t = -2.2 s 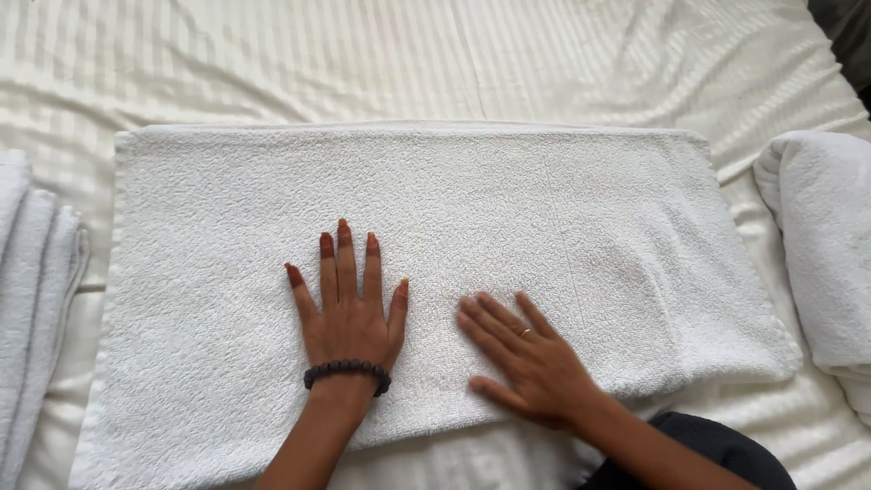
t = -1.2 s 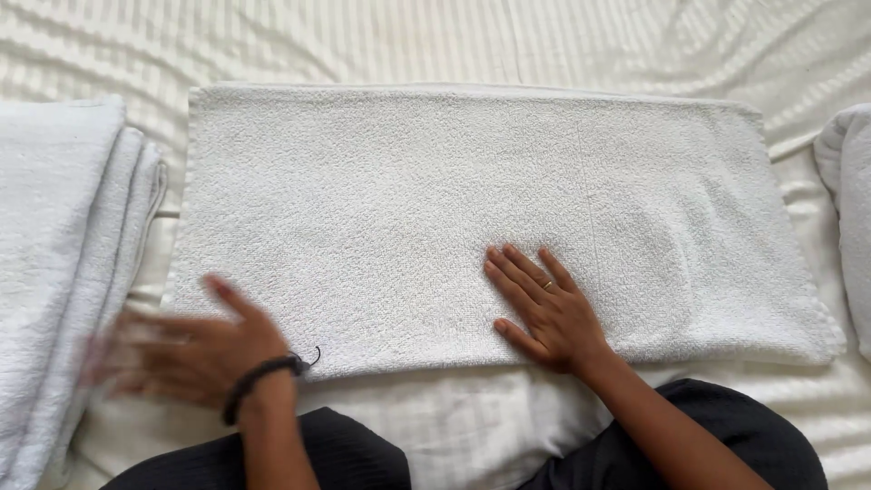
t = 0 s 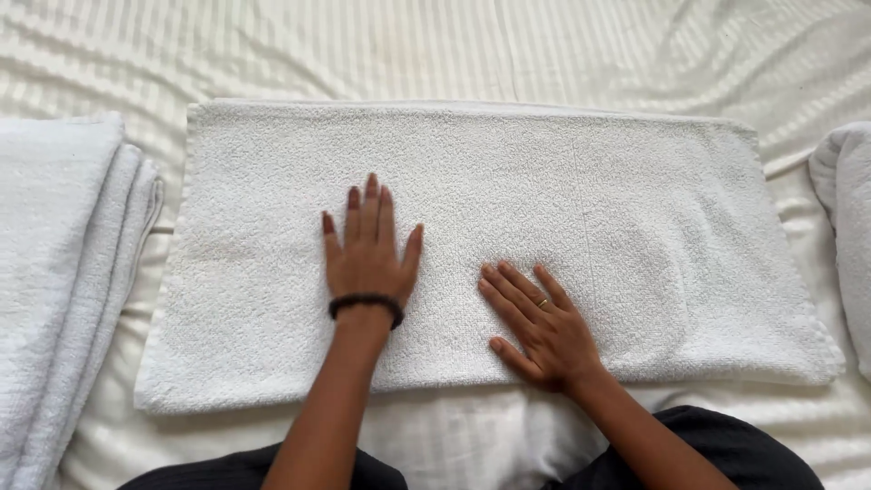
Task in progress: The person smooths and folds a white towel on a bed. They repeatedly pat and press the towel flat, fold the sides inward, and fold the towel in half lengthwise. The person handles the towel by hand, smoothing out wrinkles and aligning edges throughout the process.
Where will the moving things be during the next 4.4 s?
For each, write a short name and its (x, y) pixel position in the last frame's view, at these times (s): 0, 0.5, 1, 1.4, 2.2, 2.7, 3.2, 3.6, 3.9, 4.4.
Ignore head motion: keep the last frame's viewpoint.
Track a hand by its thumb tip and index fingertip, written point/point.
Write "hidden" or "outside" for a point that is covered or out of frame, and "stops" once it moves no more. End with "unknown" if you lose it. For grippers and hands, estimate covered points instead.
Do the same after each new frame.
left hand: (410, 228)/(368, 183) (310, 149)/(285, 113) (259, 140)/(187, 106) (352, 288)/(332, 217) (377, 151)/(321, 108) (420, 135)/(397, 99) (277, 123)/(236, 90) (314, 241)/(256, 201) (493, 328)/(453, 272) (288, 287)/(229, 264)

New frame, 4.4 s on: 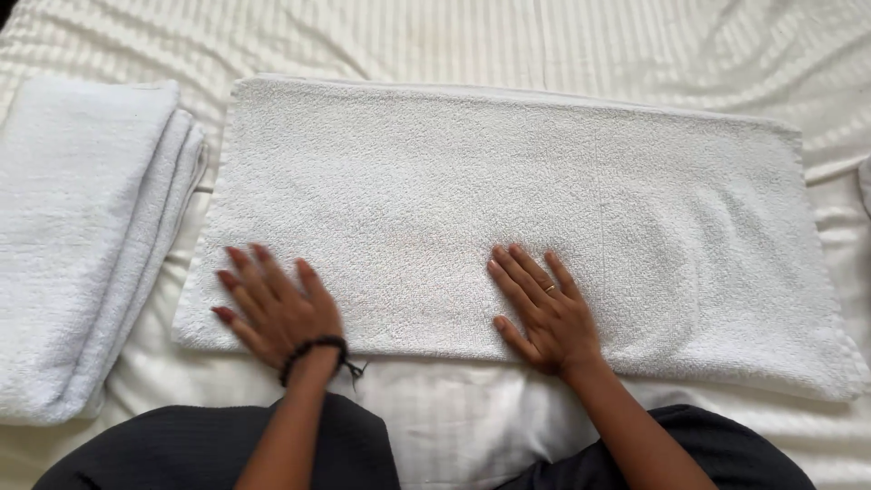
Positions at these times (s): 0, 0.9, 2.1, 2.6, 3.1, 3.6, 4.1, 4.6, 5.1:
white terry towel: (517, 226) (517, 226) (517, 226) (517, 226) (517, 226) (499, 221) (487, 219) stops
left hand: (309, 263)/(259, 239) (486, 247)/(480, 203) (476, 249)/(467, 204) (475, 248)/(465, 202) (474, 247)/(465, 202) (473, 249)/(465, 203) (472, 248)/(463, 202) (470, 249)/(462, 202) (469, 254)/(462, 209)
right hand: (495, 317)/(492, 262) (496, 315)/(495, 260) (716, 367)/(701, 299) (824, 323)/(839, 344) (827, 315)/(833, 336) (858, 292)/(856, 283) (838, 311)/(861, 312) (776, 310)/(859, 260) (550, 362)/(526, 291)

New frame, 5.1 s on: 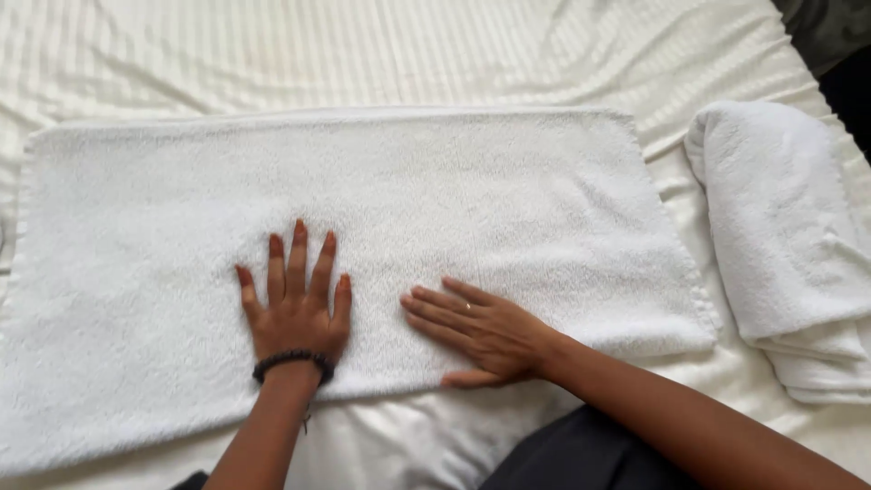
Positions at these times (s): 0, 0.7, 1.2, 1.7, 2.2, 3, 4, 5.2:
right hand: (442, 382)/(411, 311) (605, 353)/(587, 285) (564, 360)/(555, 280) (520, 363)/(515, 288) (653, 338)/(662, 268) (652, 326)/(664, 267) (588, 256)/(628, 209) (626, 190)/(670, 179)

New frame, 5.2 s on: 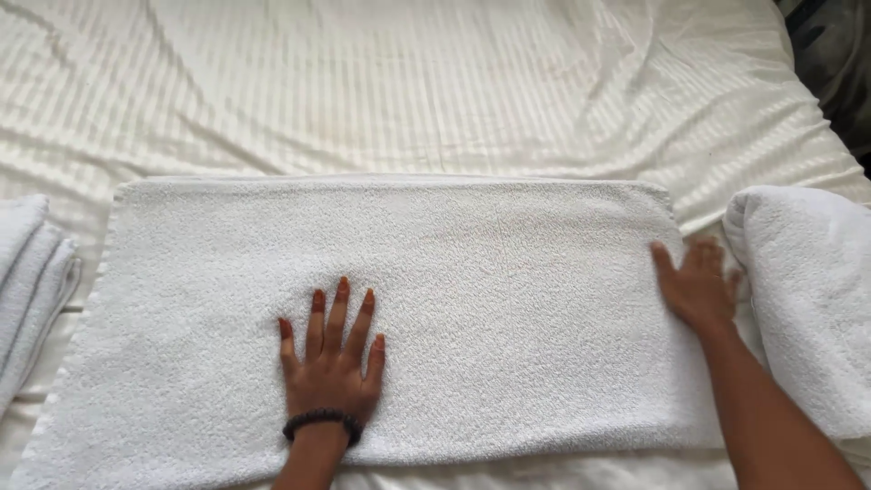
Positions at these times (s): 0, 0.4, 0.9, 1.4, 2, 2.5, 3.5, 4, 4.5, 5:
right hand: (656, 247)/(702, 237) (353, 305)/(366, 245) (512, 217)/(543, 174) (628, 212)/(683, 209) (515, 288)/(552, 234) (551, 287)/(613, 253) (650, 309)/(692, 286) (414, 323)/(437, 255) (658, 257)/(701, 246) (384, 281)/(402, 219)

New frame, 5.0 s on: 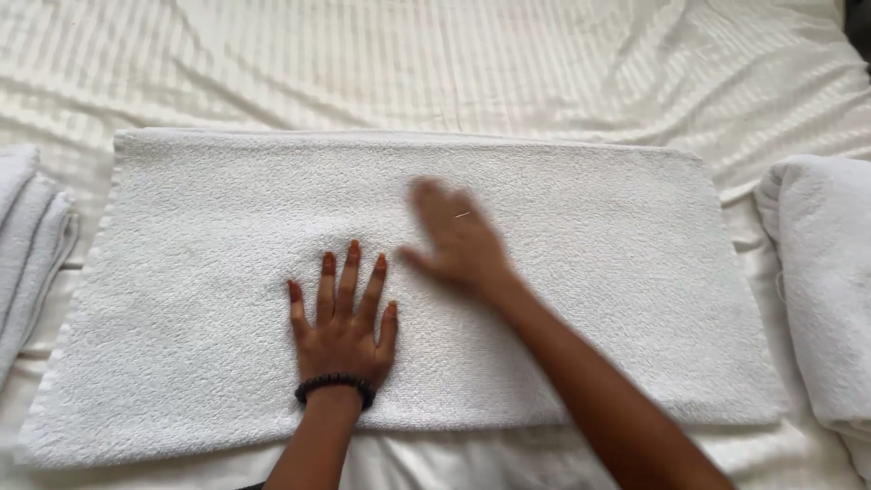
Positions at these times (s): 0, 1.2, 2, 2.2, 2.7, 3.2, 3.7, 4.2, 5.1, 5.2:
left hand: (391, 307)/(381, 258) (387, 310)/(376, 258) (385, 303)/(372, 253) (384, 304)/(370, 253) (383, 304)/(367, 253) (387, 269)/(368, 213) (187, 225)/(110, 201) (435, 174)/(412, 138) (241, 232)/(187, 186) (336, 278)/(299, 231)
right hand: (399, 251)/(418, 187) (458, 180)/(490, 133) (417, 331)/(436, 256) (495, 312)/(520, 242) (653, 245)/(720, 234) (458, 298)/(493, 247) stops

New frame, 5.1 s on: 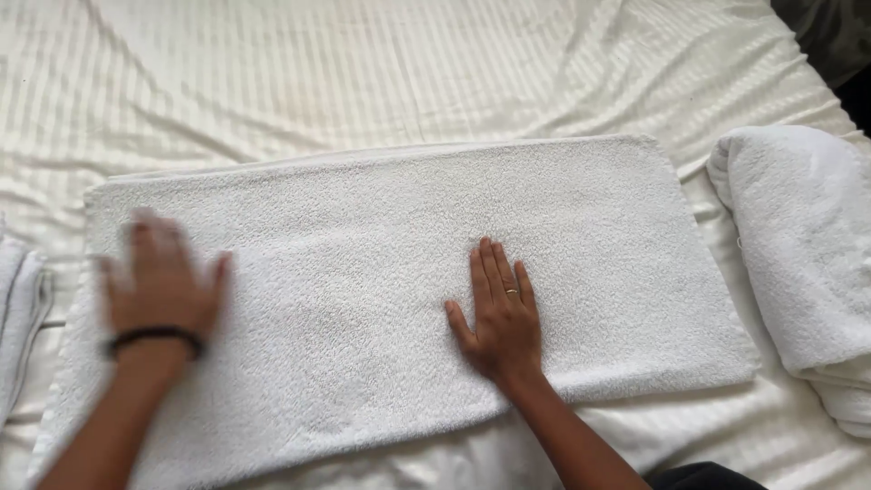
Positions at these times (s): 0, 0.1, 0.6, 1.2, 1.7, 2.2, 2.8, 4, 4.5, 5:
white terry towel: (389, 290) (389, 290) (389, 290) (389, 290) (389, 290) (389, 290) (389, 290) (404, 302) hidden hidden
left hand: (224, 260)/(165, 220) (324, 295)/(283, 253) (412, 346)/(373, 296) (409, 345)/(368, 295) (407, 347)/(368, 297) (403, 353)/(363, 304) (406, 351)/(367, 301) (30, 470)/(82, 414) unknown
right hand: (451, 302)/(479, 251) (451, 302)/(480, 250) (442, 301)/(481, 251) (545, 347)/(546, 281) (652, 272)/(712, 269) (411, 334)/(416, 262) (663, 237)/(700, 219) (776, 355)/(771, 336) unknown

